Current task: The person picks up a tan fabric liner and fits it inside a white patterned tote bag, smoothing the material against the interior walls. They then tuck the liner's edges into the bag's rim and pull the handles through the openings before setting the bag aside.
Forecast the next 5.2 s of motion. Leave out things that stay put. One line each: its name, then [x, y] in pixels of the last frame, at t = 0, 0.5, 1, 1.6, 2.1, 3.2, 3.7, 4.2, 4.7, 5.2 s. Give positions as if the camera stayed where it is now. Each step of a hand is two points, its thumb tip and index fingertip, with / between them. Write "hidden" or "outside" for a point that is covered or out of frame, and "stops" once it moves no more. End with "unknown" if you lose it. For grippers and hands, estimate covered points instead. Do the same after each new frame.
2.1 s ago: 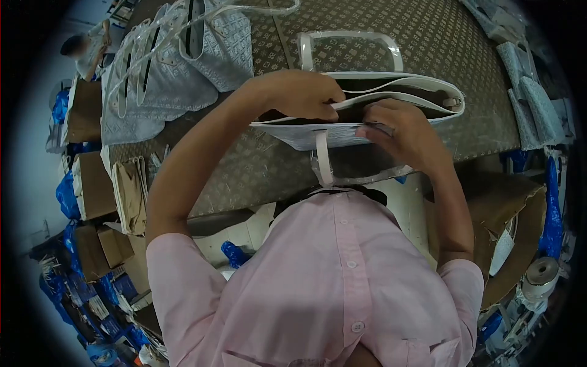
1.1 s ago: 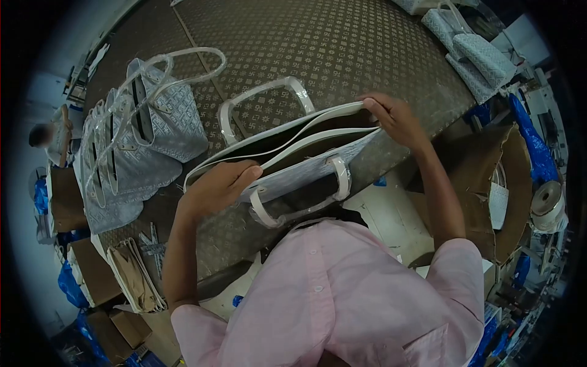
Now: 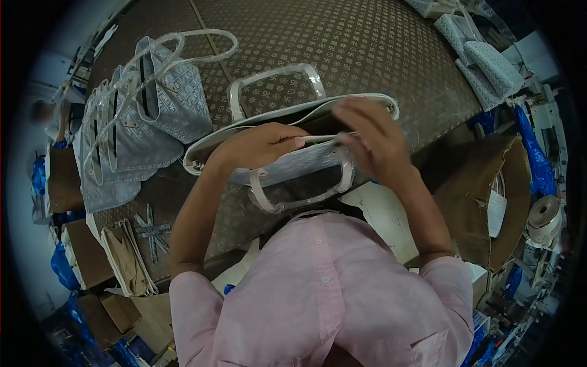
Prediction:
white patterned tote bag: [293, 147] [304, 147] [294, 153] [292, 149] [292, 148] [282, 150] [281, 152] [289, 155] stops
tan fabric liner: [307, 127] [316, 126] [304, 134] [301, 133] [304, 135] [294, 142] [294, 144] stops
left hand: [304, 141]/[308, 142] [295, 143]/[299, 143] [295, 154]/[307, 152] [290, 161]/[302, 156] [295, 165]/[304, 159] [293, 173]/[304, 167] [292, 175]/[304, 168] [294, 172]/[303, 167] [293, 174]/[302, 169] [294, 176]/[301, 171]
right hand: [357, 118]/[357, 101] [340, 147]/[336, 134] [339, 156]/[333, 140] [336, 157]/[330, 144] [339, 157]/[331, 147] [319, 174]/[308, 165] [319, 173]/[308, 163] [320, 172]/[310, 163] [319, 176]/[308, 166] [320, 177]/[310, 167]

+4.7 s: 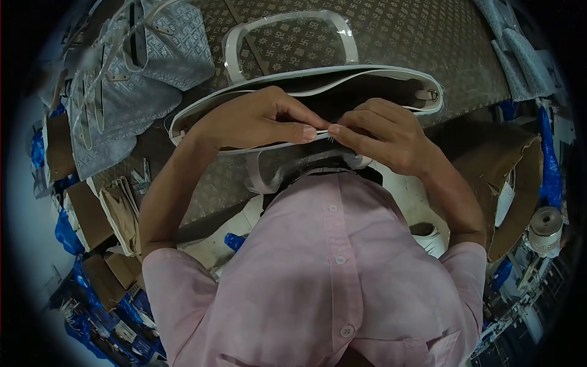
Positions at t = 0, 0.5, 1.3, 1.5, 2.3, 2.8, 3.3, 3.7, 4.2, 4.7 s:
white patterned tote bag: [308, 110] [312, 107] [309, 106] [309, 107] [286, 110] [283, 127] [274, 131] [280, 121] [271, 124] [315, 108]
tan fabric liner: [321, 102] [325, 101] [321, 103] [322, 102] [254, 118] [272, 123] [263, 127] [269, 113] [266, 128] [305, 109]
left hand: [317, 136]/[327, 129] [317, 140]/[325, 132] [316, 145]/[325, 133] [320, 145]/[327, 133] [312, 155]/[314, 121] [270, 168]/[264, 143] [250, 162]/[240, 145] [240, 151]/[241, 127] [260, 159]/[250, 148] [252, 151]/[266, 127]
right hand: [349, 142]/[338, 129] [350, 144]/[339, 131] [347, 143]/[337, 131] [350, 143]/[340, 131] [351, 138]/[333, 130] [347, 134]/[328, 125] [347, 132]/[326, 122] [341, 120]/[323, 108] [306, 150]/[296, 132] [329, 147]/[323, 119]

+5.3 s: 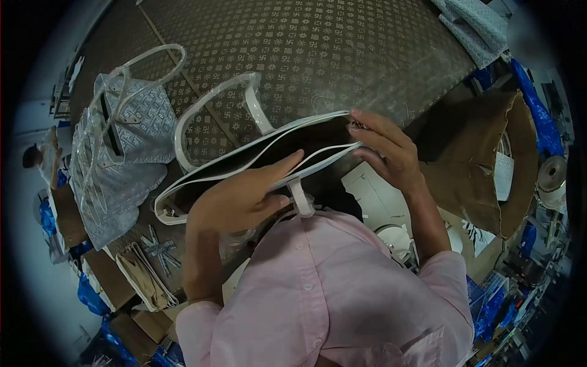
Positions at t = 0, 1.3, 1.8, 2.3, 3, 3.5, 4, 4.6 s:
white patterned tote bag: [266, 167] [278, 164] [278, 163] [278, 165] [265, 169] [249, 170] [229, 187] [246, 179]
tan fabric liner: [271, 160] [278, 167] [277, 167] [276, 171] [269, 167] [252, 176] [228, 191] [248, 182]
left hand: [290, 194]/[298, 146] [356, 169]/[346, 160] [353, 168]/[349, 161] [357, 165]/[344, 167] [312, 187]/[302, 176] [334, 171]/[318, 167] [225, 230]/[215, 226] [155, 219]/[145, 209]
right hand: [353, 153]/[351, 128] [365, 160]/[354, 128] [366, 153]/[353, 130] [362, 142]/[345, 126] [349, 102]/[318, 106] [334, 149]/[332, 102] [339, 148]/[343, 141] [338, 147]/[338, 136]

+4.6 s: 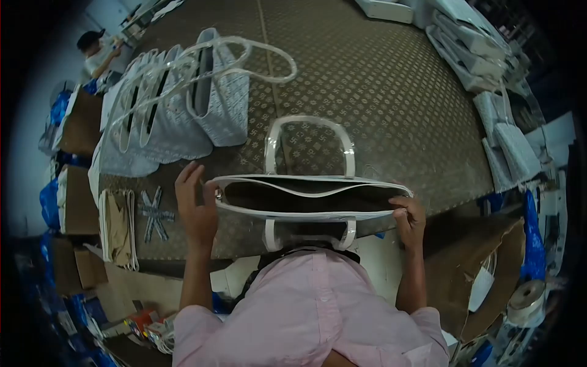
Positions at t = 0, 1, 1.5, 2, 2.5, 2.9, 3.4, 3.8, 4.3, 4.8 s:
white patterned tote bag: [312, 200] [403, 174] [356, 186] [347, 194] [345, 199] [352, 193] [362, 190] [361, 195] [326, 194] [343, 195]
tan fabric liner: [312, 203] [377, 161] [359, 163] [354, 172] [357, 181] [361, 179] [371, 176] [367, 183] [316, 180] [345, 184]
left hand: [223, 185]/[217, 171] [385, 143]/[397, 116] [362, 147]/[389, 124] [335, 180]/[341, 168] [358, 189]/[346, 191] [365, 195]/[348, 200] [370, 184]/[354, 192] [370, 201]/[358, 205] [357, 220]/[350, 207] [358, 219]/[349, 208]
right hand: [393, 209]/[393, 203] [333, 234]/[337, 216] [354, 275]/[356, 261] [387, 201]/[394, 185] [378, 206]/[380, 186] [376, 214]/[381, 196] [358, 221]/[361, 207] [378, 218]/[384, 206] [379, 212]/[379, 195] [377, 218]/[380, 200]

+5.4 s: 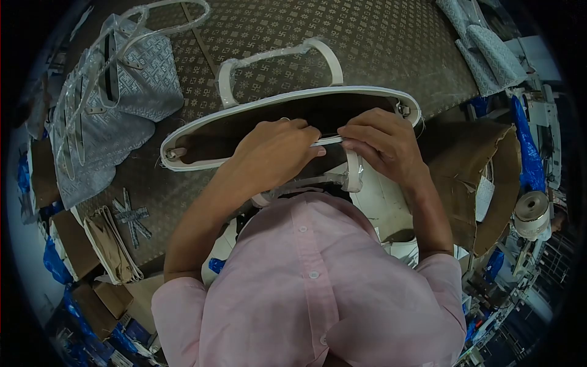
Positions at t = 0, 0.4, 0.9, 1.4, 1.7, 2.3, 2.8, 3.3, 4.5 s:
white patterned tote bag: [292, 127] [290, 126] [296, 128] [298, 126] [297, 125] [293, 132] [282, 142] [274, 144] [274, 140]
tan fabric liner: [289, 111] [288, 113] [297, 120] [307, 127] [307, 127] [294, 144] [283, 156] [276, 150] [276, 153]
left hand: [321, 152]/[306, 145] [332, 155]/[308, 148] [336, 152]/[311, 159] [337, 154]/[312, 162] [338, 155]/[307, 167] [293, 172]/[282, 168] [266, 186]/[260, 184] [260, 176]/[260, 169] [257, 185]/[245, 186]
right hand: [345, 146]/[345, 132] [347, 149]/[347, 135] [346, 161]/[339, 146] [343, 168]/[345, 154] [341, 167]/[353, 157] [342, 163]/[354, 154] [340, 169]/[354, 160] [337, 162]/[339, 148] [336, 161]/[342, 149]

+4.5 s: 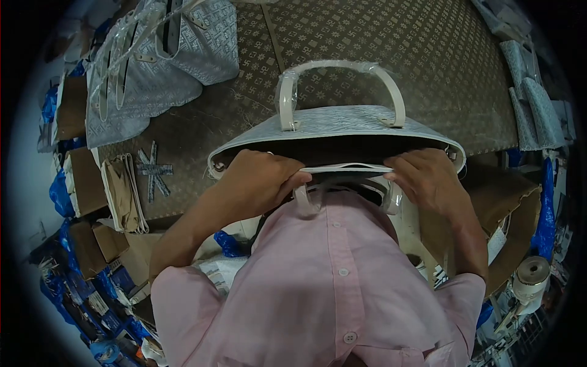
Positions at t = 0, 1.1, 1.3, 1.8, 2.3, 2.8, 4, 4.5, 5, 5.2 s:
white patterned tote bag: [336, 139] [330, 138] [333, 138] [338, 140] [337, 138] [362, 138] [356, 133] [326, 138] [319, 129] [319, 124]
tan fabric liner: [335, 152] [330, 147] [333, 140] [337, 146] [335, 123] [368, 123] [353, 141] [328, 145] [320, 134] [320, 129]
left hand: [310, 179]/[294, 176] [349, 183]/[330, 175] [357, 181]/[344, 168] [280, 182]/[281, 169] [374, 167]/[356, 165] [411, 167]/[385, 165] [423, 182]/[411, 172] [411, 184]/[414, 172] [416, 173]/[413, 169] [416, 176]/[413, 170]
right hand: [387, 177]/[395, 167] [381, 178]/[390, 168] [383, 174]/[393, 166] [385, 171]/[400, 167] [402, 169]/[404, 152] [423, 166]/[431, 135] [465, 146]/[448, 129] [465, 158]/[446, 135] [462, 129]/[437, 116] [461, 128]/[435, 114]

